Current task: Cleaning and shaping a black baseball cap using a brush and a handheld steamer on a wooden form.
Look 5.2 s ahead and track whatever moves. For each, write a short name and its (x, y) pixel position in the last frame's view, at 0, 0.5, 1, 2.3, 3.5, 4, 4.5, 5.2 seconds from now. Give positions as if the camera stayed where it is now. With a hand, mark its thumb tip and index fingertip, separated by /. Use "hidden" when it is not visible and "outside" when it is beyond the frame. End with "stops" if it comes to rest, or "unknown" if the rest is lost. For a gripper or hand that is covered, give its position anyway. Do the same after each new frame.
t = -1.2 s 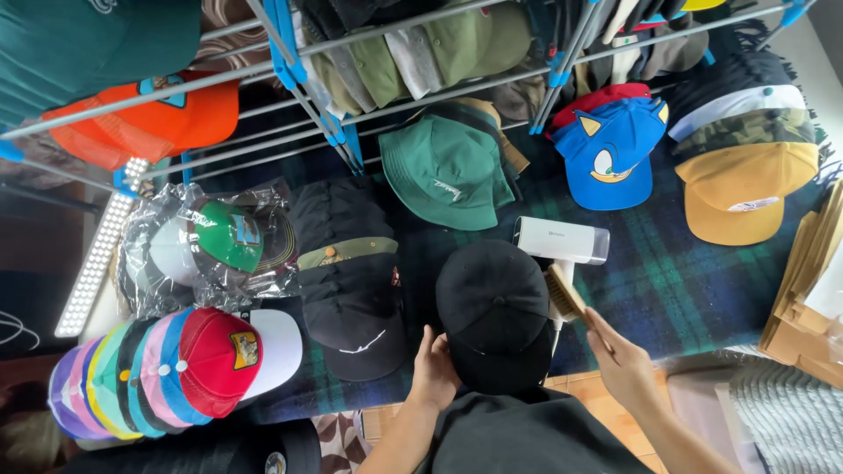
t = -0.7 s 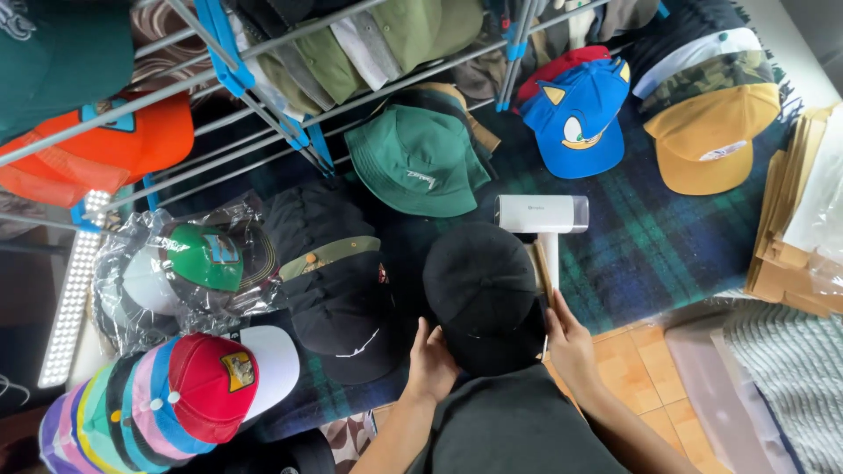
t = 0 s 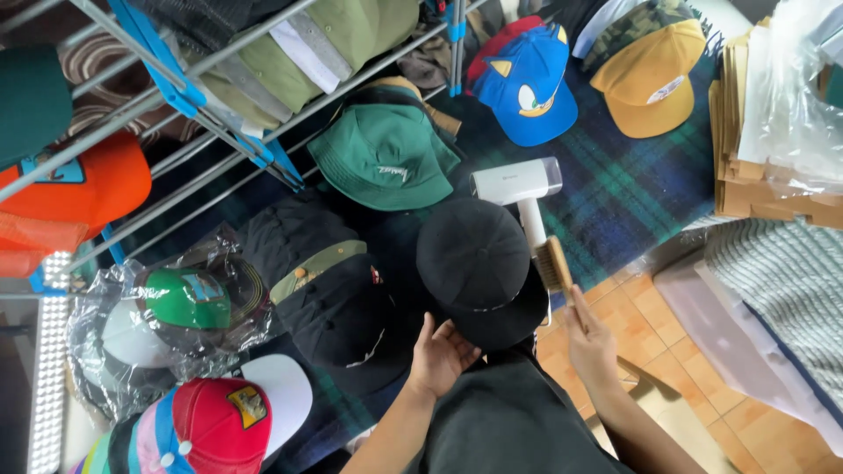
wooden brush: (558, 269) (428, 309) (522, 292) (614, 299) (441, 334) (589, 270) (587, 212) (587, 212)
left hand: (429, 312)/(463, 319) (418, 322)/(465, 320) (413, 325)/(455, 328) (420, 326)/(458, 332) (412, 330)/(454, 328) (416, 312)/(435, 302) (430, 289)/(420, 281) (440, 297)/(417, 276)
right hand: (568, 312)/(574, 285) (467, 341)/(453, 313) (536, 335)/(543, 305) (623, 344)/(629, 317) (478, 367)/(459, 346) (605, 306)/(601, 321) (576, 227)/(555, 215) (541, 236)/(522, 200)

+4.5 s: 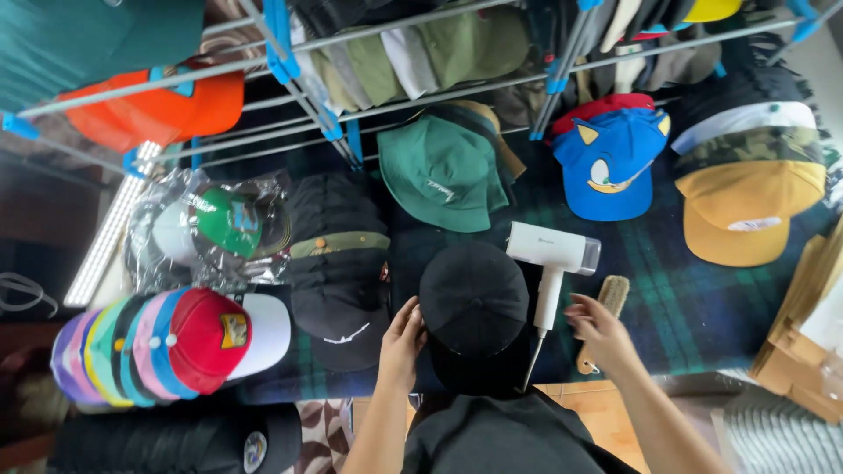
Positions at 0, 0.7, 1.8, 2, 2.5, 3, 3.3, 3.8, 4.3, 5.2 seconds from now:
black baseball cap: (477, 313) (477, 322) (494, 381) (484, 353) (483, 349) (498, 359) (496, 341) (399, 375) (346, 351) (340, 343)
left hand: (418, 310)/(416, 297) (420, 323)/(410, 293) (430, 365)/(434, 356) (426, 337)/(429, 329) (419, 318)/(425, 316) (416, 327)/(434, 330) (404, 312)/(438, 306) (320, 338)/(359, 337) (293, 333)/(298, 328) (315, 345)/(306, 320)
right hand: (583, 318)/(571, 297) (540, 312)/(539, 270) (548, 335)/(543, 325) (533, 308)/(530, 298) (533, 305)/(531, 303) (551, 300)/(537, 303) (542, 280)/(528, 281) (450, 311)/(437, 307) (380, 349)/(398, 330) (362, 352)/(388, 316)

